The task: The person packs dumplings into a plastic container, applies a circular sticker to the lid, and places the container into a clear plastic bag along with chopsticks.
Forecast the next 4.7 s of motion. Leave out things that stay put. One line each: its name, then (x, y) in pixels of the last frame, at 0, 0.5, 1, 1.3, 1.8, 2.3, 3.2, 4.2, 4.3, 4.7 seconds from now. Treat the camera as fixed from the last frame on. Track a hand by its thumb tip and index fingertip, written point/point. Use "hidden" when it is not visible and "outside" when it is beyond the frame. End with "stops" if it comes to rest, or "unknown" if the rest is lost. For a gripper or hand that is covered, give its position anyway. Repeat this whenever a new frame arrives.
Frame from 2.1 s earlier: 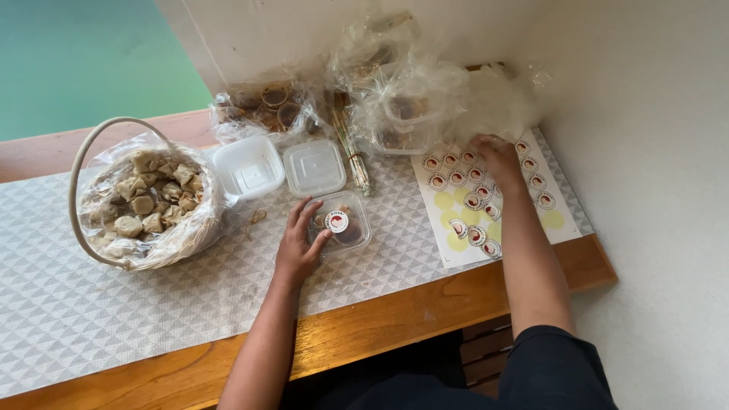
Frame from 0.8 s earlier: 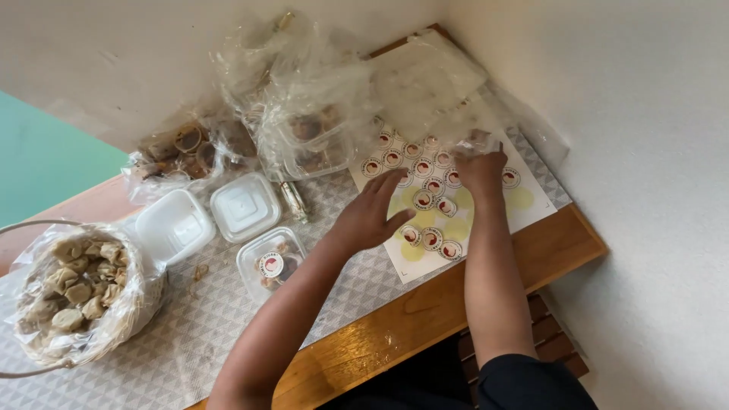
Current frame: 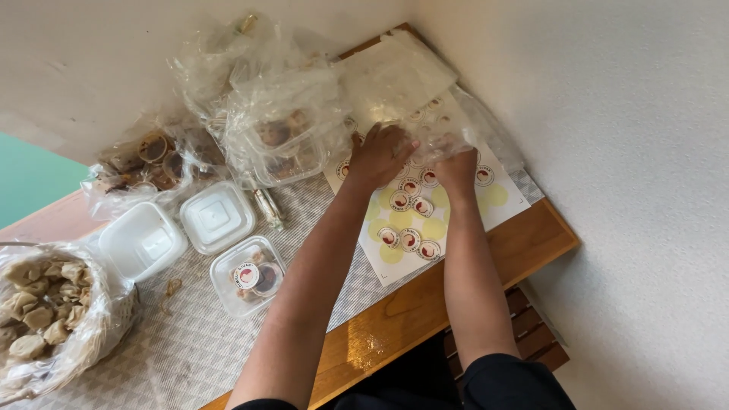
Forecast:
clear plastic bag: (456, 131) (463, 135) (481, 132) (494, 157) (478, 167) (440, 196) (244, 304) (268, 284) (261, 289) (230, 304)
left hand: (415, 145)/(402, 132) (404, 146)/(394, 123) (401, 143)/(389, 123) (399, 147)/(389, 124) (388, 175)/(378, 145) (288, 300)/(280, 264) (201, 350)/(191, 328) (26, 362)/outside (42, 361)/(23, 334) (212, 363)/(173, 335)
right hand: (437, 143)/(433, 142) (445, 139)/(444, 142) (516, 144)/(511, 142) (559, 172)/(544, 151) (581, 170)/(519, 172) (473, 254)/(431, 195) (248, 372)/(245, 311) (297, 324)/(296, 286) (286, 333)/(288, 285) (264, 388)/(252, 332)

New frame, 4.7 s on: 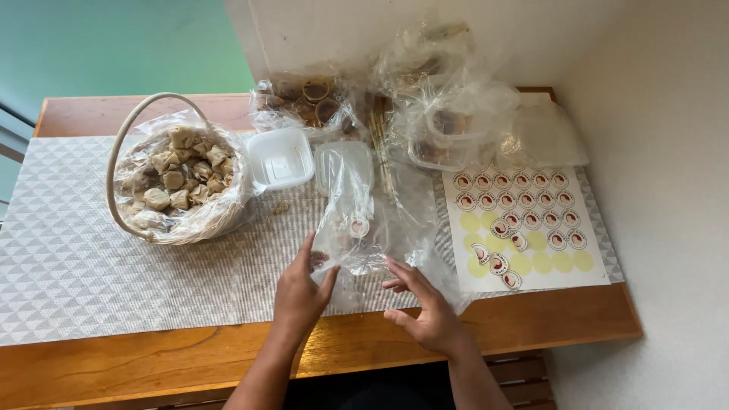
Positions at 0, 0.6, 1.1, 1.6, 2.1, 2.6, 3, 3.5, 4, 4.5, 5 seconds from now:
clear plastic bag: (379, 233) (375, 244) (368, 245) (358, 238) (366, 237) (362, 243) (364, 255) (357, 262) (358, 275) (361, 271) (364, 233)
left hand: (339, 275)/(313, 238) (348, 289)/(342, 266) (310, 270)/(316, 256) (293, 247)/(298, 243) (317, 278)/(309, 258) (300, 256)/(297, 260) (312, 276)/(312, 253) (298, 256)/(302, 248) (296, 268)/(301, 276) (320, 261)/(315, 252) (327, 232)/(290, 191)
right hand: (387, 314)/(392, 264) (426, 264)/(422, 244) (434, 249)/(432, 247) (405, 274)/(405, 260) (440, 250)/(441, 238) (415, 260)/(416, 237) (433, 248)/(432, 240) (412, 256)/(409, 255) (413, 257)/(423, 253) (406, 259)/(419, 234) (413, 215)/(441, 188)

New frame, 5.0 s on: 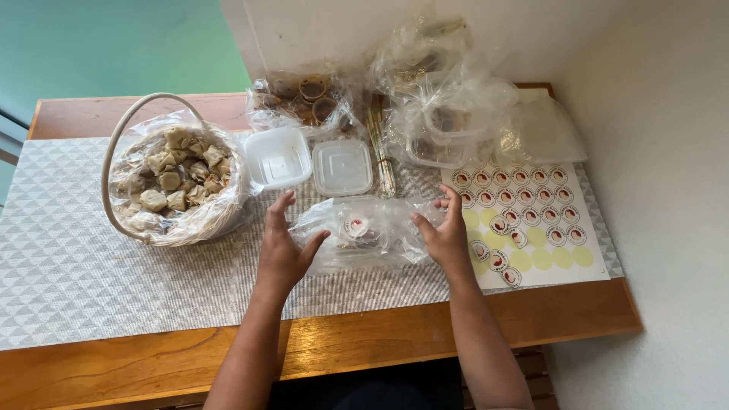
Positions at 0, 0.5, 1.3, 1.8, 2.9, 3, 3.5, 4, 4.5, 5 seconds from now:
clear lidded dumpling container with round sticker: (355, 229) (355, 229) (354, 226) (300, 212) (387, 239) (390, 236) (374, 232) (367, 225) stops
clear plastic bag: (364, 232) (367, 232) (382, 232) (391, 231) (378, 241) (378, 241) (370, 236) stops
left hand: (327, 232)/(289, 191) (333, 237)/(294, 193) (325, 226)/(328, 233) (268, 215)/(272, 217) (352, 245)/(349, 247) (349, 247)/(350, 242) (327, 245)/(323, 205) (315, 239)/(316, 191) (333, 247)/(318, 191) (311, 248)/(316, 190)
right hand: (413, 214)/(441, 187) (411, 230)/(419, 224) (367, 249)/(366, 239) (386, 246)/(392, 213) (420, 221)/(406, 206) (422, 218)/(409, 204) (400, 214)/(392, 205) (393, 206)/(395, 196) (362, 268)/(360, 201) (357, 264)/(362, 193)

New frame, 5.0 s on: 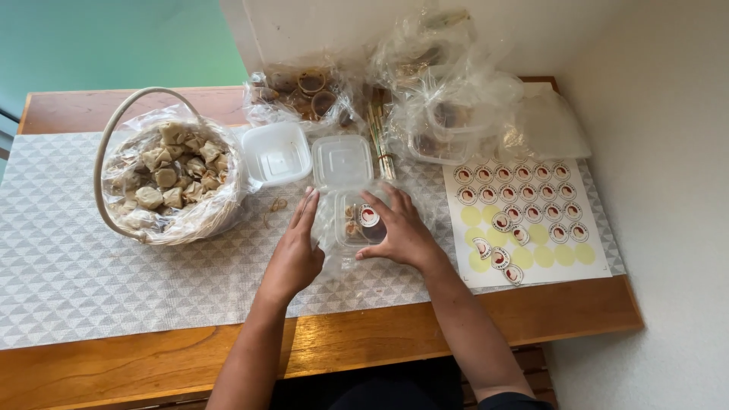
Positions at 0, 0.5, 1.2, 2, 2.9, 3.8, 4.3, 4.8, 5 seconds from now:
left hand: (311, 247)/(315, 189) (350, 240)/(349, 215) (354, 242)/(347, 214) (356, 240)/(357, 222) (354, 240)/(351, 222) (355, 241)/(352, 214) stops
right hand: (357, 263)/(362, 191) (357, 250)/(360, 206) (362, 244)/(356, 222) (373, 236)/(371, 205) (368, 240)/(360, 217) (368, 240)/(365, 227) (371, 235)/(370, 206) (373, 231)/(377, 226) (372, 232)/(371, 211)

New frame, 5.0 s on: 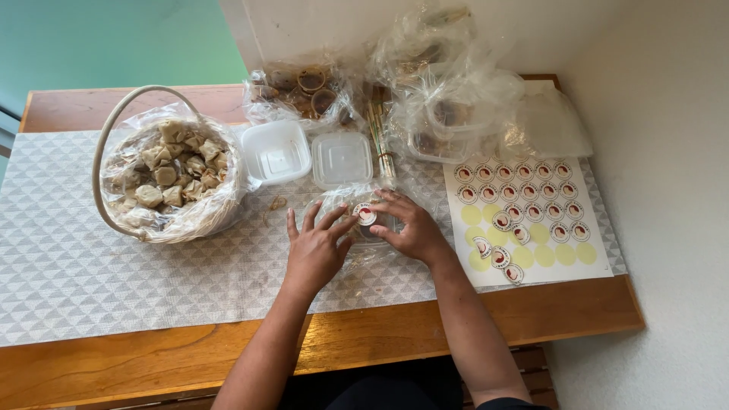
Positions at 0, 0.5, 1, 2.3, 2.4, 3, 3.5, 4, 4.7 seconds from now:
right hand: (372, 232)/(372, 211) (373, 235)/(374, 226) (365, 242)/(359, 220) (370, 236)/(372, 225) (369, 236)/(370, 211) (370, 233)/(371, 213) (370, 232)/(375, 222) (371, 234)/(374, 225) (366, 246)/(361, 226)

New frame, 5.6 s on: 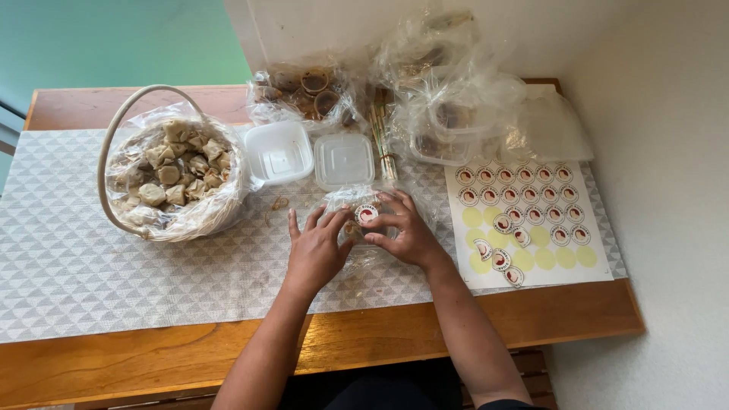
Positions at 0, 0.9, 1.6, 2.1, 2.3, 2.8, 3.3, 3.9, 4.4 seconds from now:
clear lidded dumpling container with round sticker: (364, 219) (364, 219) (364, 219) (364, 219) (364, 219) (359, 234) (361, 241) (360, 239) (362, 235)
clear plastic bag: (370, 231) (370, 231) (370, 231) (370, 231) (363, 234) (378, 230) (387, 234) (353, 235) (355, 232)
left hand: (354, 241)/(352, 212) (356, 242)/(362, 221) (357, 243)/(362, 230) (336, 256)/(341, 217) (310, 253)/(309, 217) (319, 224)/(313, 188) (319, 215)/(322, 191) (309, 210)/(325, 206) (325, 225)/(323, 195)
right hand: (369, 242)/(367, 227) (365, 241)/(362, 207) (368, 239)/(372, 214) (380, 228)/(387, 203) (399, 224)/(416, 195) (447, 203)/(445, 197) (453, 203)/(452, 192) (404, 180)/(404, 177) (399, 173)/(405, 175)

